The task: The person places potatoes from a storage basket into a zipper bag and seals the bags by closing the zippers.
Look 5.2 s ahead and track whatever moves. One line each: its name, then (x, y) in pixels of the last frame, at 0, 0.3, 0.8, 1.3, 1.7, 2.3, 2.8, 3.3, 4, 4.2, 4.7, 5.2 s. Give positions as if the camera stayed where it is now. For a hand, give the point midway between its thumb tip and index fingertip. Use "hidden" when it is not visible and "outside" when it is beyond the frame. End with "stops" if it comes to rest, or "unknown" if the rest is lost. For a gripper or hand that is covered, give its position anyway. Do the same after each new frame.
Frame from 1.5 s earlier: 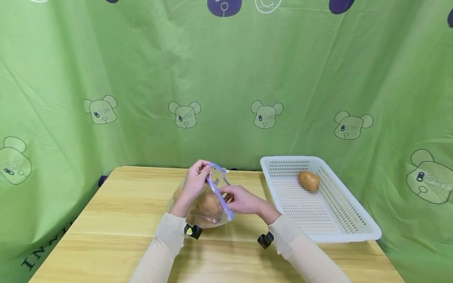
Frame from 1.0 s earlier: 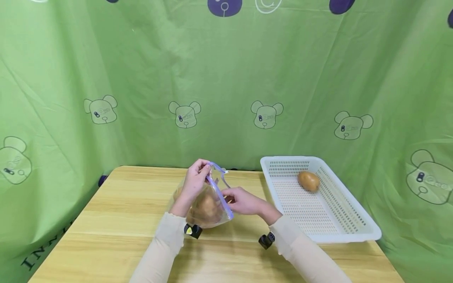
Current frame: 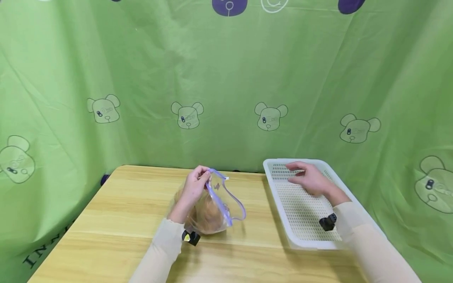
large oval brown potato: (312, 186) (312, 186) (312, 183) (311, 184) (309, 186) (306, 193) (303, 195) (296, 180) (265, 189) (255, 194) (235, 205) (228, 207)
right hand: (297, 172) (308, 172) (320, 178) (318, 181) (315, 181) (312, 186) (306, 190) (301, 176) (271, 188) (260, 193) (242, 203) (238, 203)

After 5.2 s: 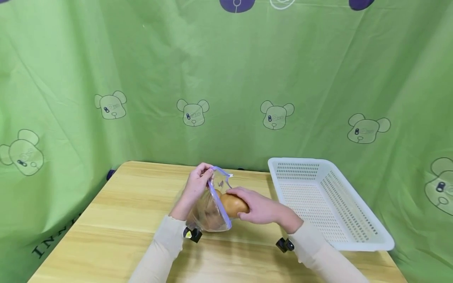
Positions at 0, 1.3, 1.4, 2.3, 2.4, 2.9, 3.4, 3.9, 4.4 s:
clear zipper bag with purple seal: (212, 204) (214, 204) (214, 204) (214, 199) (213, 198) (215, 193) (223, 191) (224, 191) (227, 191)
large oval brown potato: (233, 205) (224, 213) (223, 213) (219, 213) (218, 212) (226, 200) (238, 188) (238, 191) (241, 197)
left hand: (225, 170) (227, 169) (227, 168) (224, 163) (224, 162) (215, 155) (208, 160) (204, 150) (208, 164)
right hand: (242, 202) (236, 209) (237, 210) (242, 205) (241, 210) (251, 193) (263, 169) (263, 169) (271, 163)

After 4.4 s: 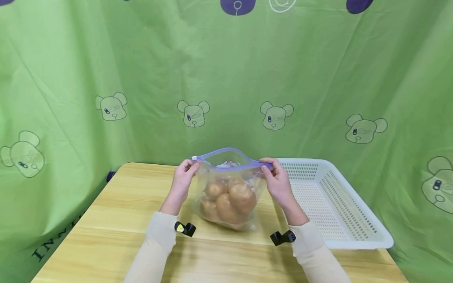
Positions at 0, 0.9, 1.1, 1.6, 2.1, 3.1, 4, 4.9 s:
clear zipper bag with purple seal: (228, 191) (233, 197) (234, 199) (234, 200) (236, 202) stops
large oval brown potato: (243, 197) (253, 198) (255, 199) (253, 201) (253, 202) stops
left hand: (209, 165) (205, 169) (208, 170) (212, 169) (216, 168) (212, 170) (216, 171) (212, 171)
right hand: (272, 163) (287, 163) (287, 164) (250, 167) (223, 168) (227, 172) (232, 174) (262, 175)

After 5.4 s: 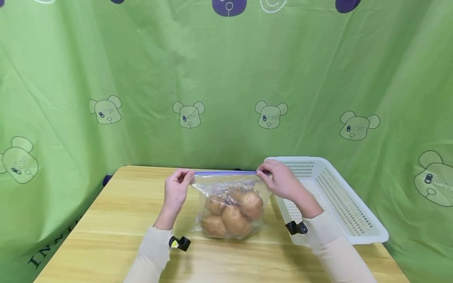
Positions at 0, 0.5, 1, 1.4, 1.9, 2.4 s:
clear zipper bag with purple seal: (231, 204) (228, 205) (226, 206) (222, 203) (220, 198) (219, 197)
large oval brown potato: (251, 205) (249, 206) (245, 208) (239, 205) (236, 193) (238, 189)
left hand: (205, 172) (201, 172) (197, 172) (195, 163) (202, 169) (206, 172)
right hand: (268, 173) (276, 172) (280, 175) (272, 171) (264, 165) (262, 167)

